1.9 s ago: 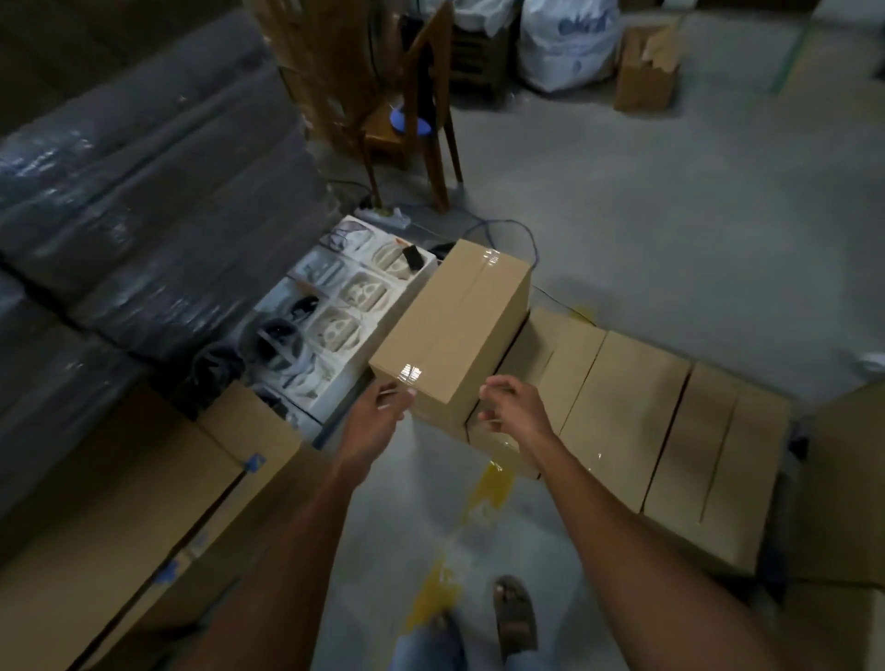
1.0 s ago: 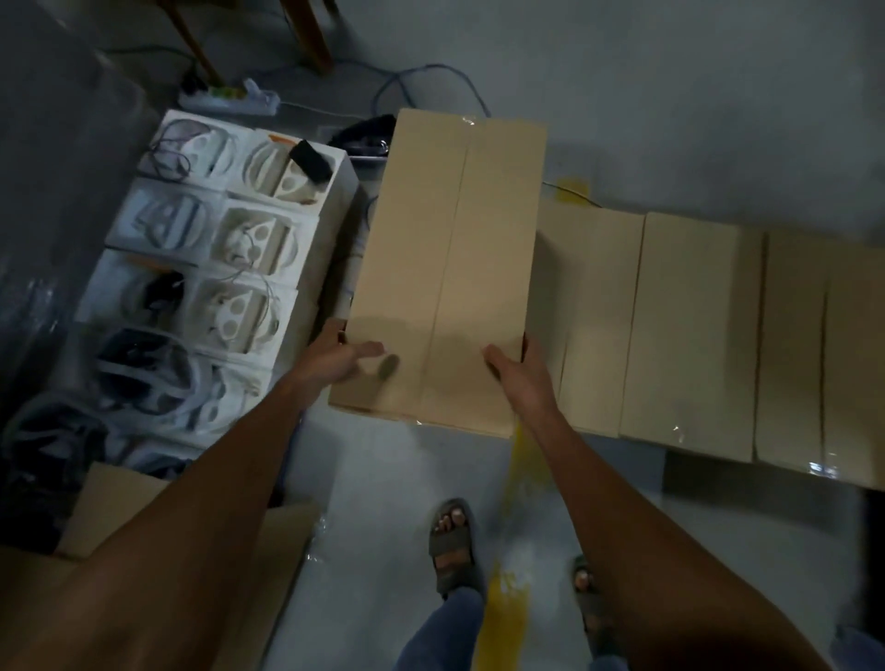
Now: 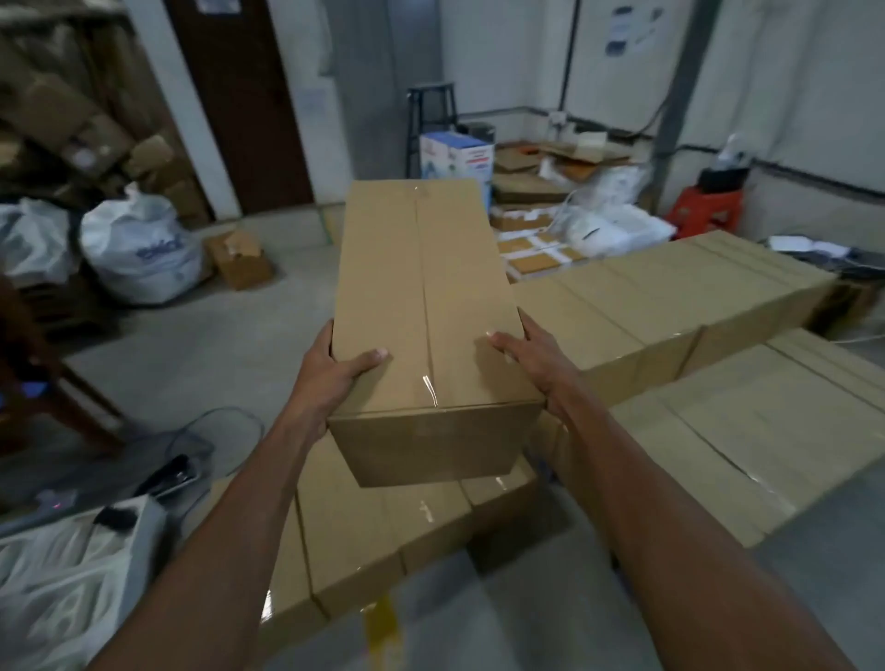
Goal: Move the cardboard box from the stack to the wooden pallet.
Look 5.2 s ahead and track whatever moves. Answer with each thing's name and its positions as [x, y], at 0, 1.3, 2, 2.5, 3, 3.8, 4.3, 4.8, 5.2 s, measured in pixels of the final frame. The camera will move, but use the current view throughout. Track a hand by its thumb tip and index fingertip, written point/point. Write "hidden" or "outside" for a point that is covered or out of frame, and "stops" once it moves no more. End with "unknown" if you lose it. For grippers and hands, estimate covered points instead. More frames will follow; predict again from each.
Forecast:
taped brown cardboard box: [426, 318] [783, 357] [761, 406] [742, 460] [689, 458] [670, 451] stops
left hand: [388, 354]/[362, 325] [815, 356]/[753, 332] [884, 435]/[804, 415] [883, 482]/[777, 473] [791, 484]/[721, 465] [763, 450]/[731, 442] [795, 434]/[770, 426] [677, 479]/[655, 473] [585, 432]/[574, 429]
right hand: [486, 335]/[491, 317] outside outside [880, 444]/[853, 423] [810, 449]/[788, 429] [815, 403]/[802, 398] [816, 379]/[798, 377] [701, 422]/[689, 416] [614, 408]/[606, 406]

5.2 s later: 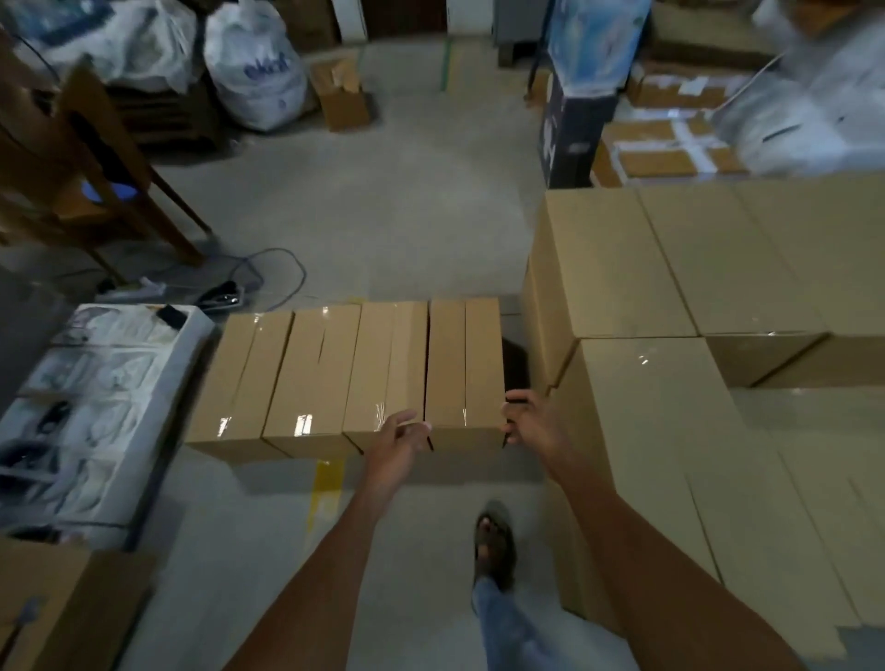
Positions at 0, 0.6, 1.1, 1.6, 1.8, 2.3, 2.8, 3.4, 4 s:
taped brown cardboard box: [465, 367] [465, 367] [467, 365] [468, 357] [465, 336] [451, 188] [509, 220] outside outside
left hand: [429, 425]/[423, 415] [444, 385]/[438, 379] [446, 396]/[428, 379] [447, 375]/[433, 372] [439, 338]/[423, 338] [387, 172]/[369, 179] [390, 237]/[376, 185] outside outside
right hand: [506, 408]/[506, 399] [485, 379]/[489, 377] [486, 389]/[505, 389] [487, 370]/[503, 364] [484, 338]/[502, 334] [494, 179]/[520, 163] [642, 238]/[698, 168] outside unknown

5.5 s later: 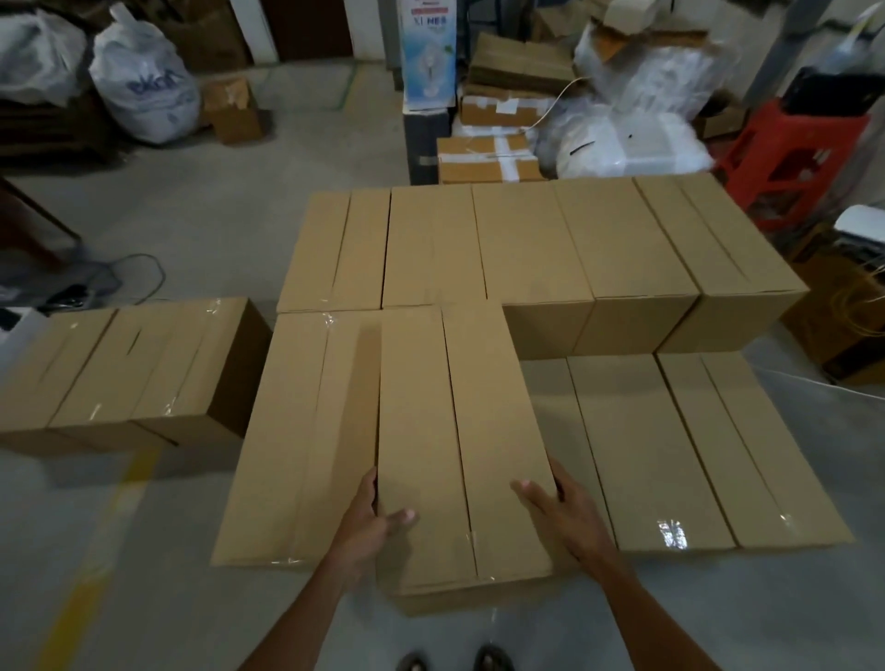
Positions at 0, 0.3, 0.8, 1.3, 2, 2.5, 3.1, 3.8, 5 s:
taped brown cardboard box: [460, 443] [459, 450] [443, 434] [453, 402] stops
taped brown cardboard box: [201, 367] [201, 367] [201, 367] [201, 367] [201, 367] [201, 367] [201, 367] [201, 367] [184, 326]
left hand: [420, 518]/[386, 472] [420, 516]/[390, 473] [399, 487]/[375, 448] [363, 452]/[351, 432] outside outside outside [92, 368]/[95, 364] [141, 339]/[136, 328]
right hand: [521, 484]/[527, 455] [515, 487]/[522, 459] [495, 466]/[501, 442] [484, 420]/[485, 406] [152, 404]/[150, 396] outside [47, 352]/[55, 349] [145, 364]/[158, 365] [192, 331]/[204, 325]

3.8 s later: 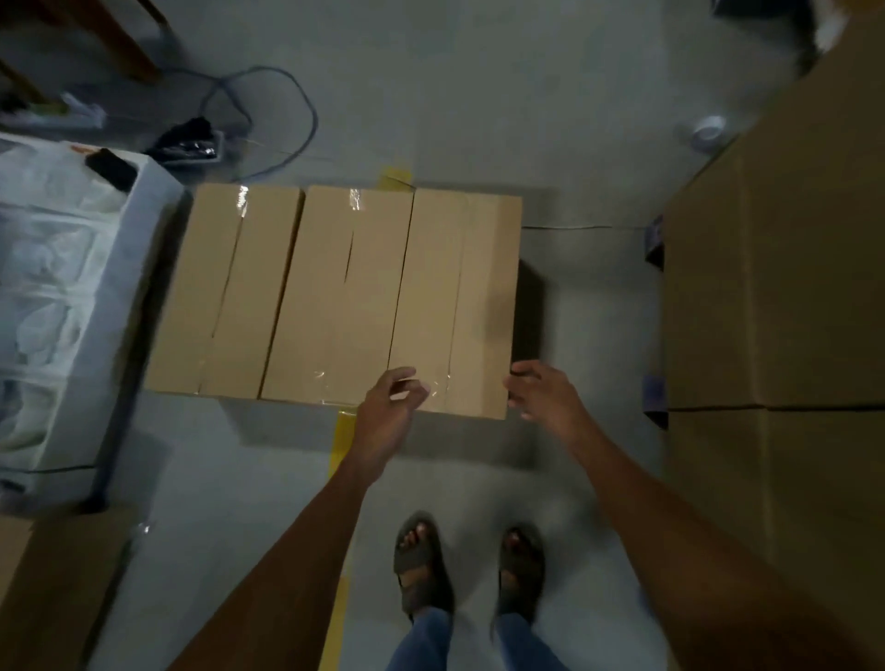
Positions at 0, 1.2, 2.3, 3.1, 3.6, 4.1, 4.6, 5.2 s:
taped brown cardboard box: [456, 302] [499, 275] hidden hidden hidden hidden outside outside
left hand: [426, 389]/[420, 374] [474, 316]/[439, 279] unknown
right hand: [503, 380]/[508, 374] [557, 306]/[560, 289] unknown

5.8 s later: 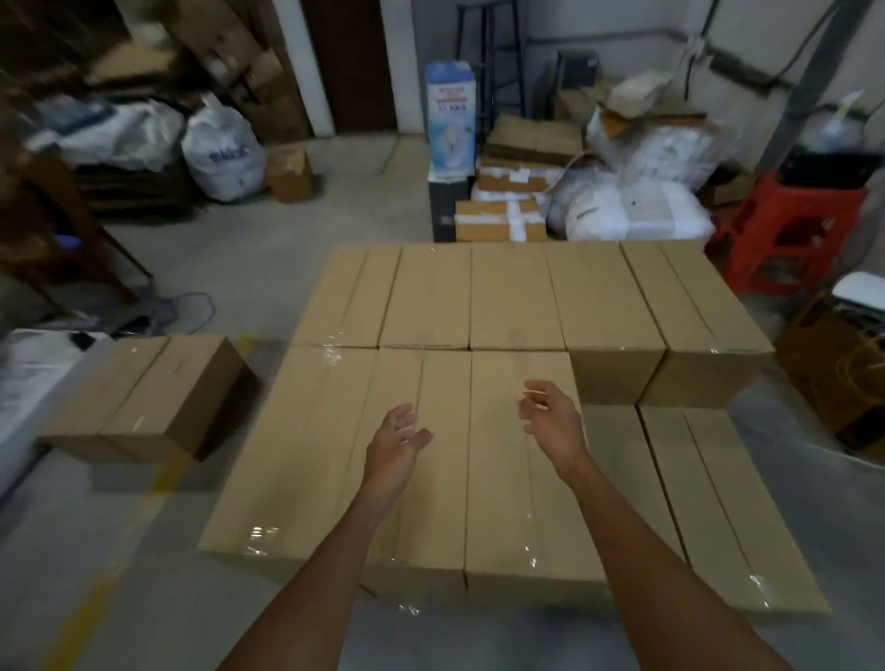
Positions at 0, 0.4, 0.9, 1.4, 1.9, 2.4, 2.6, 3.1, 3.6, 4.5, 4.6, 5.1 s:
taped brown cardboard box: [173, 394] [173, 394] [173, 394] [173, 394] [173, 394] [173, 394] [173, 394] [161, 379] [142, 360] [2, 175] [13, 181] [46, 235]
left hand: [432, 432]/[416, 409] [192, 426]/[181, 406] outside outside outside [11, 374]/[17, 372] [63, 392]/[66, 390] [121, 406]/[118, 398] [108, 370]/[106, 365] outside outside outside
right hand: [521, 401]/[522, 387] [318, 384]/[317, 375] [0, 464]/[13, 453] outside outside/[1, 334] [66, 363]/[76, 362] [116, 381]/[128, 381] [161, 399]/[182, 395] [151, 362]/[167, 362] [4, 181]/[30, 167] [13, 182]/[40, 166] [28, 236]/[64, 220]

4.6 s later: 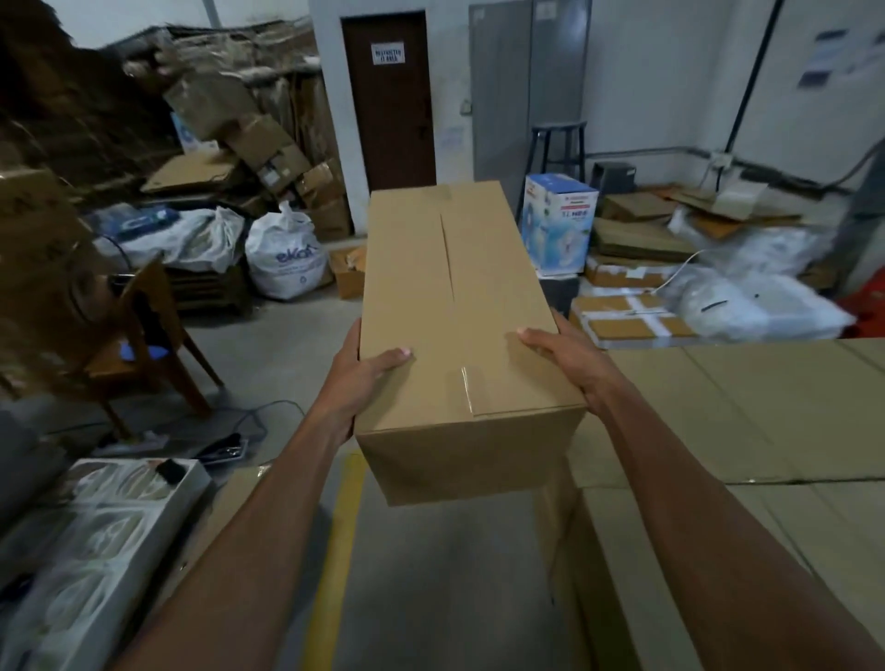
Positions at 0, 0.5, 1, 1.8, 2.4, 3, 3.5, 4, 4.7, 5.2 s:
taped brown cardboard box: [458, 325] [660, 407] outside outside outside outside outside outside outside outside
left hand: [409, 348]/[385, 317] [641, 439]/[586, 386] outside outside outside outside outside outside outside outside
right hand: [517, 332]/[523, 309] [815, 437]/[790, 402] outside unknown

